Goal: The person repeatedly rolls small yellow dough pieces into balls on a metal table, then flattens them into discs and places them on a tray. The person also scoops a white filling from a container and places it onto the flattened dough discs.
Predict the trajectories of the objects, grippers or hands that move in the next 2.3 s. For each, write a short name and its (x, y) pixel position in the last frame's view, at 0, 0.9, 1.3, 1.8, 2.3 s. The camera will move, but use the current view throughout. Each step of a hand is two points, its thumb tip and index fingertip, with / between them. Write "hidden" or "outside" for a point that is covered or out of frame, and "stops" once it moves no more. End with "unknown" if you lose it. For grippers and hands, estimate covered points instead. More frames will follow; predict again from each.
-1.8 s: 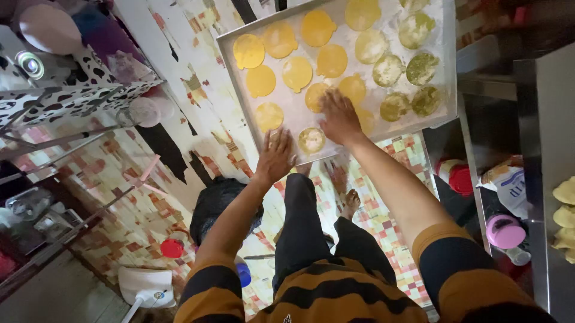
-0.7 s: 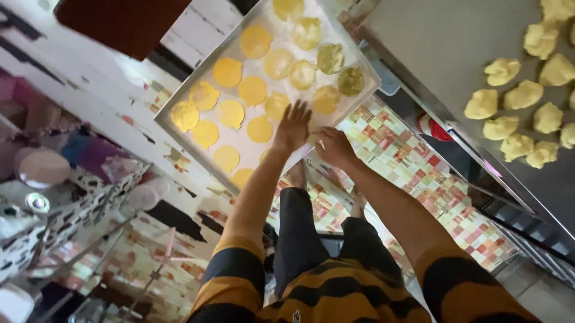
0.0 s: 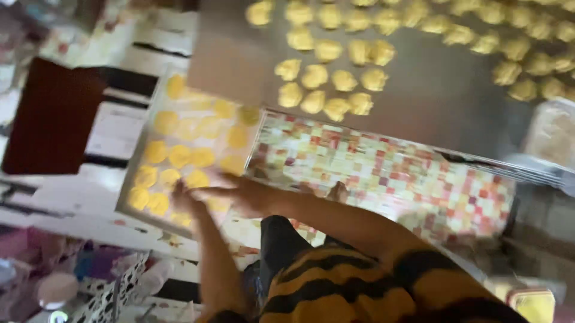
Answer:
yellow dough piece: (290, 94) (290, 94) (288, 93) (285, 111) (461, 87)
yellow dough piece: (374, 80) (374, 80) (374, 80) (404, 43) (472, 125)
left hand: (179, 183)/(178, 181) (275, 122)/(273, 116) (292, 104)/(281, 92) (283, 112)/(274, 110) (452, 98)/(439, 84)
right hand: (225, 203)/(196, 186) (433, 158)/(435, 144) (330, 88)/(329, 84) (420, 63)/(398, 28) (473, 186)/(476, 184)

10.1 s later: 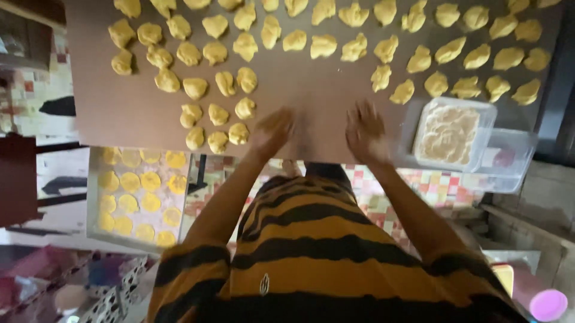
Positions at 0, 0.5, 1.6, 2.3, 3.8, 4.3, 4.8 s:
left hand: (290, 128)/(290, 116) (311, 134)/(313, 130) (306, 127)/(308, 119) (301, 121)/(303, 109) (318, 133)/(321, 123) (301, 120)/(303, 110) (309, 137)/(309, 124)
right hand: (366, 119)/(359, 107) (331, 129)/(332, 128) (343, 122)/(342, 112) (355, 114)/(357, 101) (333, 128)/(332, 117) (350, 109)/(348, 102) (338, 136)/(333, 127)

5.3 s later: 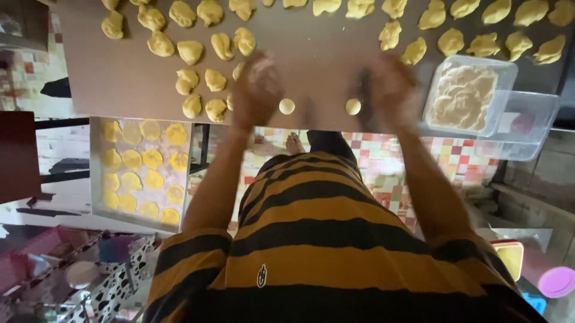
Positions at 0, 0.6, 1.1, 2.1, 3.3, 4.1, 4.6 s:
yellow dough piece: (287, 106) (286, 104) (275, 99) (292, 107) (414, 123) (487, 122) (479, 116)
yellow dough piece: (353, 107) (353, 107) (358, 104) (358, 118) hidden (499, 97) (499, 97)
left hand: (266, 78)/(269, 60) (290, 113)/(284, 95) (263, 99)/(271, 100) (280, 107)/(286, 102) (394, 125)/(399, 108) (480, 134)/(486, 122) (469, 127)/(484, 118)
right hand: (377, 75)/(373, 63) (371, 110)/(373, 100) (356, 105)/(360, 98) (368, 127)/(363, 107) (413, 142)/(443, 110) (462, 135)/(496, 122) (472, 126)/(481, 110)

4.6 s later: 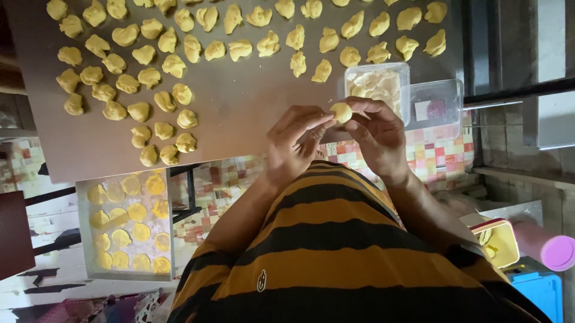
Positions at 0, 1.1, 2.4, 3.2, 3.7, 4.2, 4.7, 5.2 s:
yellow dough piece: (341, 112) (337, 118) (339, 120) (335, 119) (330, 121) (336, 126) stops
left hand: (333, 123)/(334, 113) (329, 131)/(328, 121) (324, 130)/(330, 112) (317, 125)/(331, 125) (324, 129)/(325, 124) (322, 130)/(324, 124) (321, 129)/(326, 126) (315, 135)/(324, 131)
right hand: (349, 120)/(352, 107) (343, 133)/(349, 114) (348, 131)/(353, 127) (345, 131)/(349, 124) (335, 135)/(341, 117) (341, 136)/(351, 118) (337, 136)/(342, 125) (337, 137)/(344, 119)

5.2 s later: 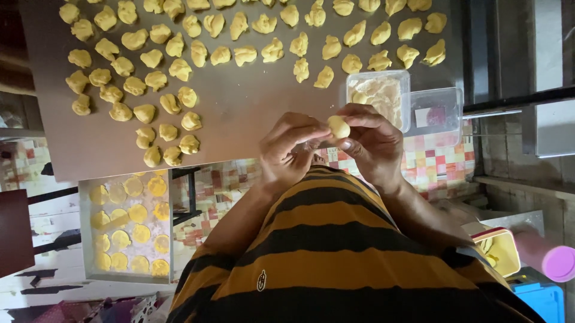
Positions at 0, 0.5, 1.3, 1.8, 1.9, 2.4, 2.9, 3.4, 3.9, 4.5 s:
yellow dough piece: (339, 127) (337, 125) (350, 126) (396, 106) (390, 100) (308, 121) (219, 145) (126, 172) hidden hidden
yellow dough piece: (358, 98) (358, 98) (358, 98) hidden hidden hidden (154, 175) (82, 201) hidden hidden
left hand: (319, 136)/(328, 132) (319, 139)/(328, 133) (293, 108)/(298, 104) (359, 110)/(362, 98) (361, 105)/(363, 98) (369, 105)/(373, 105) (164, 175)/(164, 170) (91, 190)/(90, 188) (109, 160)/(102, 160) (117, 205)/(123, 206)
right hand: (341, 139)/(347, 122) (345, 138)/(348, 121) (365, 133)/(352, 113) (393, 110)/(396, 104) (389, 102)/(388, 98) (384, 99)/(386, 88) (223, 145)/(223, 133) (123, 176)/(120, 172) (137, 180)/(129, 171) (221, 207)/(220, 203)

